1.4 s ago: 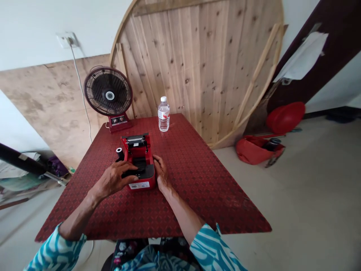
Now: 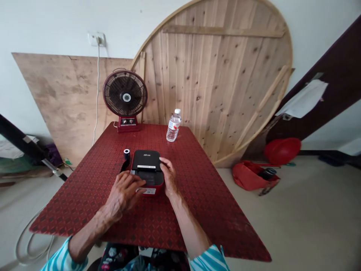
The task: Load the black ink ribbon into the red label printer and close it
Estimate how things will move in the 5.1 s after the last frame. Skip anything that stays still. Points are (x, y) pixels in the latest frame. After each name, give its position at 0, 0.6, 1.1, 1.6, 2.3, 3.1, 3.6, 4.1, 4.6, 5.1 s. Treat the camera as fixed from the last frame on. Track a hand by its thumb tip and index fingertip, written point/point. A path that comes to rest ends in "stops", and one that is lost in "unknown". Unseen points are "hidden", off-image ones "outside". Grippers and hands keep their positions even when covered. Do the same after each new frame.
black ink ribbon roll: hidden hidden hidden hidden (148, 167) (150, 166) (111, 154) (120, 162) stops
black ink ribbon roll: (127, 155) (127, 155) (127, 155) (127, 155) (127, 155) (127, 155) (127, 155) (127, 156) (122, 149) (147, 161)
left hand: (141, 186)/(144, 180) (126, 173)/(131, 166) (132, 172)/(132, 164) (132, 174)/(135, 165) (142, 160)/(148, 161) (146, 170)/(154, 168) (114, 156)/(114, 151) (124, 157)/(127, 153) (122, 146)/(122, 144) (150, 167)/(151, 161)

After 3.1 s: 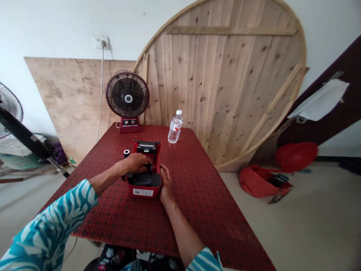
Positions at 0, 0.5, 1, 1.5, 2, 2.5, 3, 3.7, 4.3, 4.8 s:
black ink ribbon roll: (146, 166) (107, 153) (116, 161) stops
black ink ribbon roll: (127, 154) (127, 154) (126, 156) (121, 148) (146, 162) (146, 166) (147, 168) (145, 170) hidden hidden
left hand: (145, 171)/(153, 169) (113, 155)/(114, 150) (123, 157)/(127, 153) (121, 146)/(122, 144) (149, 168)/(149, 162) (147, 170)/(149, 168) (143, 178)/(144, 172) (139, 187)/(143, 188) (135, 182)/(139, 175) (127, 172)/(133, 168)
right hand: (162, 169)/(159, 164) (162, 169)/(160, 165) (162, 169)/(160, 165) (161, 169)/(159, 165) (161, 168)/(159, 164) (161, 168)/(159, 163) (161, 168)/(159, 164) (163, 155)/(162, 152) (159, 167)/(159, 159) (159, 168)/(160, 159)

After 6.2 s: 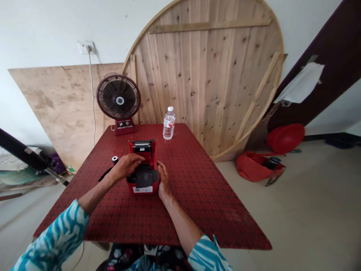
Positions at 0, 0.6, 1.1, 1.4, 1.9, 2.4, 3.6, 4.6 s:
black ink ribbon roll: (115, 160) (115, 160) (115, 160) (115, 160) (115, 163) (114, 163) (143, 166) (143, 168)
black ink ribbon roll: (143, 169) (143, 166) (126, 148) (123, 154) stops
left hand: (140, 162)/(145, 161) (143, 170)/(147, 169) (127, 149)/(128, 142) (124, 154)/(122, 150) (115, 164)/(118, 159) (114, 162)/(117, 158) (142, 167)/(144, 167) (139, 182)/(143, 185)

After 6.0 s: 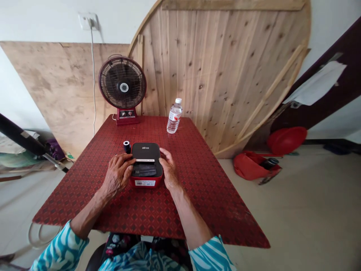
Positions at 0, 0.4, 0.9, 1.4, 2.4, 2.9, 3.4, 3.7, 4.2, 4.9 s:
black ink ribbon roll: hidden hidden hidden (144, 159) (148, 159) (111, 141) (115, 155) stops
black ink ribbon roll: (127, 147) (127, 147) (127, 147) (127, 147) (127, 147) (127, 147) (127, 147) (127, 148) (126, 147) (145, 158)
left hand: (130, 167)/(136, 162) (132, 165)/(132, 157) (132, 166)/(134, 156) (134, 157)/(134, 151) (145, 160)/(151, 156) (110, 144)/(110, 138) (120, 146)/(121, 142) (127, 149)/(128, 145) (125, 151)/(127, 143) (146, 160)/(149, 157)

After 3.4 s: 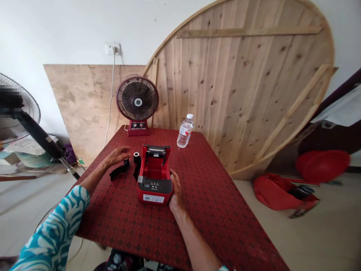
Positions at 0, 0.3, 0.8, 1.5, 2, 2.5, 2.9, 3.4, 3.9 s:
black ink ribbon roll: (136, 158) (137, 159) (138, 159) (154, 171) (153, 173) (155, 172) (155, 173) (154, 173) hidden
left hand: (131, 156)/(131, 151) (137, 159)/(138, 156) (136, 162)/(138, 154) (155, 173)/(158, 170) (153, 167)/(155, 165) (152, 179)/(153, 180) (151, 189)/(153, 191) (148, 194)/(153, 192) (144, 186)/(147, 177)
right hand: (172, 176)/(169, 170) (172, 176)/(169, 170) (172, 175)/(168, 170) (171, 175)/(168, 170) (171, 175)/(168, 170) (171, 176)/(168, 171) (170, 176)/(168, 171) (174, 147)/(167, 151) (169, 170)/(170, 164)

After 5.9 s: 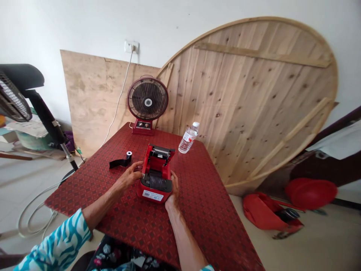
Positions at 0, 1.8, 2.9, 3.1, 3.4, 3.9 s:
black ink ribbon roll: (129, 157) (129, 157) (128, 157) (128, 155) (153, 166) (157, 169)
black ink ribbon roll: (156, 175) (140, 145) (139, 153) stops
left hand: (142, 175)/(145, 164) (138, 146)/(140, 141) (129, 160)/(128, 156) (129, 155)/(128, 153) (149, 167)/(152, 162) (155, 172)/(158, 168)

